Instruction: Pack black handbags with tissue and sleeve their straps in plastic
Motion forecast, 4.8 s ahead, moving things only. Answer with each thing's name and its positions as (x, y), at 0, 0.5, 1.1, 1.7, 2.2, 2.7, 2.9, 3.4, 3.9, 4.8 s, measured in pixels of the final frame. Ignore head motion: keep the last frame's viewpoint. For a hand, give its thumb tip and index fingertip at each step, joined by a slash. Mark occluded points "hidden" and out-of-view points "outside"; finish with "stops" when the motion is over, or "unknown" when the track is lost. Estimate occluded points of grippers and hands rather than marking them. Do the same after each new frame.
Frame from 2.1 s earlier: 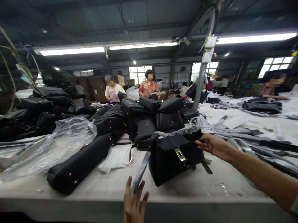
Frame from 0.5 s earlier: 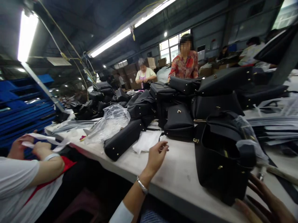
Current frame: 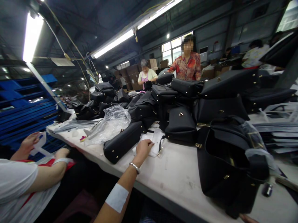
black handbag with wrapped strap: (229, 164) (229, 164) (229, 164) (229, 164) (225, 166) (228, 164) (226, 164) (226, 164) (224, 165) (223, 156)
small clear plastic sleeve: (156, 140) (163, 153) (177, 209) (189, 216) (194, 215) outside outside outside outside (226, 206)
left hand: (153, 144)/(153, 146) (166, 164)/(168, 172) (176, 203)/(178, 219) (188, 202)/(186, 199) (203, 222)/(195, 213) outside outside outside (213, 207)/(212, 207) (227, 184)/(226, 180)

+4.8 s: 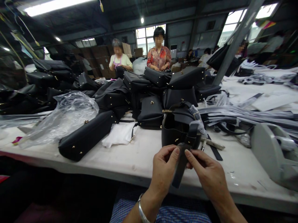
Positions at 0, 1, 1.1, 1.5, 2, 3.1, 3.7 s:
black handbag with wrapped strap: (180, 131) (171, 139) (172, 139) (176, 139) (178, 139) (176, 136) (175, 141)
small clear plastic sleeve: (179, 166) (176, 163) (176, 163) (174, 163) (175, 159) (176, 161) (176, 165)
left hand: (180, 151)/(180, 148) (172, 179)/(178, 170) (169, 176)/(174, 168) (180, 165)/(177, 162) (178, 165)/(171, 160) (174, 167)/(174, 164) (173, 166)/(175, 176)
right hand: (185, 153)/(185, 155) (178, 155)/(181, 169) (178, 154)/(180, 167) (192, 153)/(189, 158) outside (179, 161)/(179, 170) (179, 166)/(175, 167)

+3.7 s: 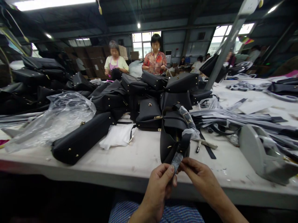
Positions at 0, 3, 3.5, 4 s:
black handbag with gold clasp: (149, 113) (154, 114) (155, 112) (176, 126)
left hand: (173, 165)/(175, 174) (161, 104)/(159, 101) (155, 98)/(151, 101) (176, 124)/(179, 126)

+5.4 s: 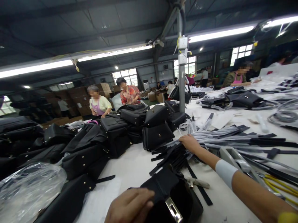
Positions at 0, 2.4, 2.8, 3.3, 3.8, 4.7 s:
black handbag with gold clasp: (170, 199) (160, 208) stops
right hand: (180, 143)/(180, 142) (160, 189)/(158, 179) (169, 187)/(167, 177) unknown

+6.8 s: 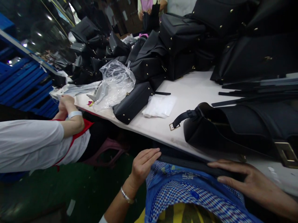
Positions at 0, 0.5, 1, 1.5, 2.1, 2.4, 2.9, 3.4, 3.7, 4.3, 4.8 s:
black strap in plastic sleeve: (178, 162) (183, 160) (180, 168) (165, 158) (142, 151) (133, 150) (109, 146) (109, 143) (124, 149) (133, 151) (173, 155)
left hand: (153, 158)/(161, 154) (165, 161)/(172, 156) (168, 164)/(162, 176) (152, 157)/(151, 168) (133, 157)/(136, 166) (125, 156)/(130, 163) (104, 154)/(111, 156) (107, 154)/(112, 149) (117, 162)/(121, 153) (128, 155)/(132, 147) (166, 151)/(171, 151)
right hand: (214, 176)/(207, 165) (206, 169)/(200, 160) (207, 161)/(207, 172) (186, 154)/(181, 158) (153, 143)/(151, 147) (149, 144)/(149, 145) unknown

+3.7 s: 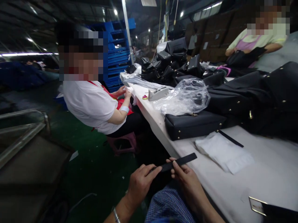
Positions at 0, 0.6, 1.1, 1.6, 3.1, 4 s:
black handbag with gold clasp: (282, 214) (282, 214) (282, 214) (282, 214) outside outside
black strap in plastic sleeve: (167, 167) (177, 179) outside hidden hidden hidden
left hand: (153, 173)/(161, 167) (172, 179)/(176, 172) outside unknown
right hand: (173, 161)/(169, 158) (184, 176)/(179, 174) outside unknown

